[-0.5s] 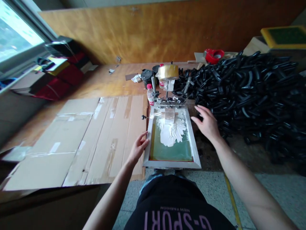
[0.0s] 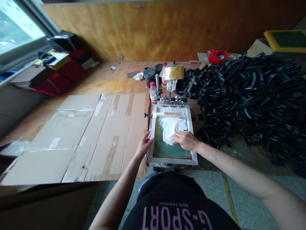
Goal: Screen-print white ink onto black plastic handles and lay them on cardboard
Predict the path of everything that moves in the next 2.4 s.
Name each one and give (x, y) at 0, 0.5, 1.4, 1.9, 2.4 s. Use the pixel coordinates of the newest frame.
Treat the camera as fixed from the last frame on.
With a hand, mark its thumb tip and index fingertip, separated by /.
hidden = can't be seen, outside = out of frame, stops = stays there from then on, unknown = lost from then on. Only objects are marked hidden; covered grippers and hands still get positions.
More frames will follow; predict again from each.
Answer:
screen-printing frame: (172, 135) (173, 136) (181, 98) (181, 98) (176, 135)
squeegee: (176, 138) (172, 125) hidden hidden (173, 110)
black plastic handle: hidden hidden (157, 135) (135, 146) hidden
left hand: (154, 138)/(151, 132) (154, 138)/(150, 131) (159, 138)/(160, 143) unknown
right hand: (178, 138)/(174, 140) (170, 131)/(167, 126) (175, 140)/(175, 141) (186, 134)/(180, 131) (193, 125)/(189, 126)

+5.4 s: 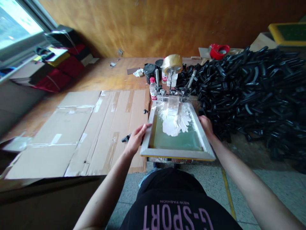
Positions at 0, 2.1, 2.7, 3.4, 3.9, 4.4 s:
screen-printing frame: (175, 130) (189, 92) (189, 92) (172, 130) (172, 130) (189, 97)
squeegee: (173, 105) hidden hidden (170, 125) (173, 134) (170, 85)
black plastic handle: hidden hidden (172, 131) hidden hidden (116, 149)
left hand: (147, 125)/(152, 125) (122, 141)/(128, 148) (130, 97)/(140, 100) (152, 136)/(150, 131) (152, 136)/(150, 131) (132, 94)/(145, 96)
right hand: (194, 119)/(190, 118) (205, 137)/(201, 133) (175, 131)/(170, 130) (174, 126)/(172, 127) (173, 133)/(171, 133) unknown

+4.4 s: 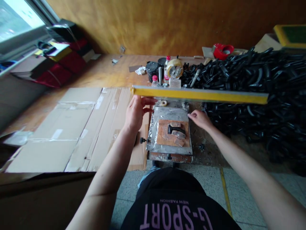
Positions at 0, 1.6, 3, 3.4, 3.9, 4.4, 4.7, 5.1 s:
screen-printing frame: (191, 96) (177, 127) (192, 95) (194, 93) stops
black plastic handle: (135, 137) (135, 137) (135, 137) (135, 137) (129, 139) (126, 132) (127, 131) (117, 102)
black plastic handle: (129, 138) (129, 138) (129, 138) (129, 138) (118, 143) (115, 132) (115, 129) (108, 100)
black plastic handle: (124, 142) (124, 142) (124, 142) (124, 142) (111, 146) (108, 133) (107, 129) (102, 100)
black plastic handle: (176, 130) (176, 130) (176, 130) (176, 130) (104, 154) (100, 137) (100, 134) (95, 101)
black plastic handle: hidden hidden (176, 129) (172, 128) (133, 135) (132, 131) (133, 131) (122, 103)
left hand: (136, 91)/(148, 94) (145, 120)/(152, 122) (135, 89)/(149, 93) (164, 129)/(168, 133) (115, 153)/(121, 159) (114, 139)/(112, 142) (130, 140)/(126, 134) (119, 110)/(117, 107)

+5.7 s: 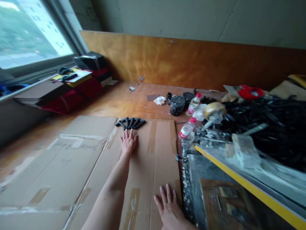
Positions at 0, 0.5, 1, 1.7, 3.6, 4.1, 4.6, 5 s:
screen-printing frame: (256, 179) (256, 179) (256, 179) outside outside outside outside outside
squeegee: (245, 150) (245, 150) (245, 150) (245, 150) (245, 150) (245, 150) (245, 150) (268, 219)
black plastic handle: hidden hidden (284, 202) hidden (200, 207) (184, 222) stops
left hand: (136, 136)/(132, 131) (143, 189)/(142, 179) (167, 214)/(161, 203) (233, 228)/(218, 207) (218, 224)/(208, 227) unknown
right hand: (161, 226)/(154, 197) (209, 204)/(203, 200) (283, 207)/(268, 194) unknown

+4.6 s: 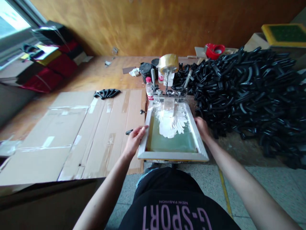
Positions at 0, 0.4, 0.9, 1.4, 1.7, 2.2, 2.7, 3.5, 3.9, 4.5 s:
screen-printing frame: (171, 130) (169, 131) (169, 130) (180, 102) (178, 92) (178, 92) (178, 92) (169, 131) (169, 130) (182, 107)
squeegee: (168, 107) (168, 122) (170, 136) (173, 84) (173, 84) (173, 84) (173, 84) (167, 117) (168, 131) (169, 93)
black plastic handle: hidden hidden hidden (172, 131) (161, 134) (122, 137) (126, 137) stops
black plastic handle: hidden hidden hidden hidden hidden (216, 126) (172, 130) hidden hidden (172, 130)
left hand: (146, 128)/(148, 127) (151, 135)/(147, 129) (150, 135)/(147, 129) (128, 92)/(142, 94) (162, 132)/(166, 137) (128, 136)/(128, 141) (130, 100)/(137, 104) (150, 137)/(147, 130) (150, 136)/(147, 130) (126, 99)/(141, 101)
right hand: (191, 120)/(189, 121) (169, 125)/(168, 124) (169, 136)/(168, 136) (187, 109)/(189, 112) (165, 135)/(166, 135) (213, 129)/(217, 124) (179, 130)/(174, 127) (168, 122)/(167, 121) (171, 134)/(169, 135) (186, 108)/(188, 110)

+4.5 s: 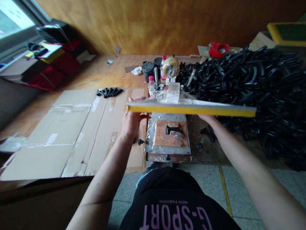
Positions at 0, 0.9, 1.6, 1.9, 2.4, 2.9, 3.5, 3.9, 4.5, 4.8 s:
screen-printing frame: (184, 107) (188, 90) (175, 129) (171, 129) (171, 130) (186, 100) (189, 91) (189, 91) (175, 129) (171, 130)
squeegee: (173, 92) (173, 92) (173, 92) (170, 121) (172, 134) (174, 89) (174, 89) (174, 89) (174, 89) (171, 115)
black plastic handle: (175, 130) (121, 138) (124, 138) stops
black plastic handle: hidden (205, 129) hidden hidden hidden (174, 130) (123, 139) (118, 143) stops
black plastic handle: hidden hidden hidden hidden hidden hidden (203, 113) (202, 123) hidden hidden
left hand: (130, 98)/(145, 100) (126, 139)/(127, 147) (144, 126)/(150, 125) (152, 135)/(150, 130) (152, 135)/(150, 130) (127, 92)/(143, 95) (130, 137)/(134, 142) (125, 138)/(125, 146) (144, 125)/(150, 125) (153, 135)/(149, 128)
right hand: (189, 108)/(191, 110) (207, 132)/(205, 128) unknown

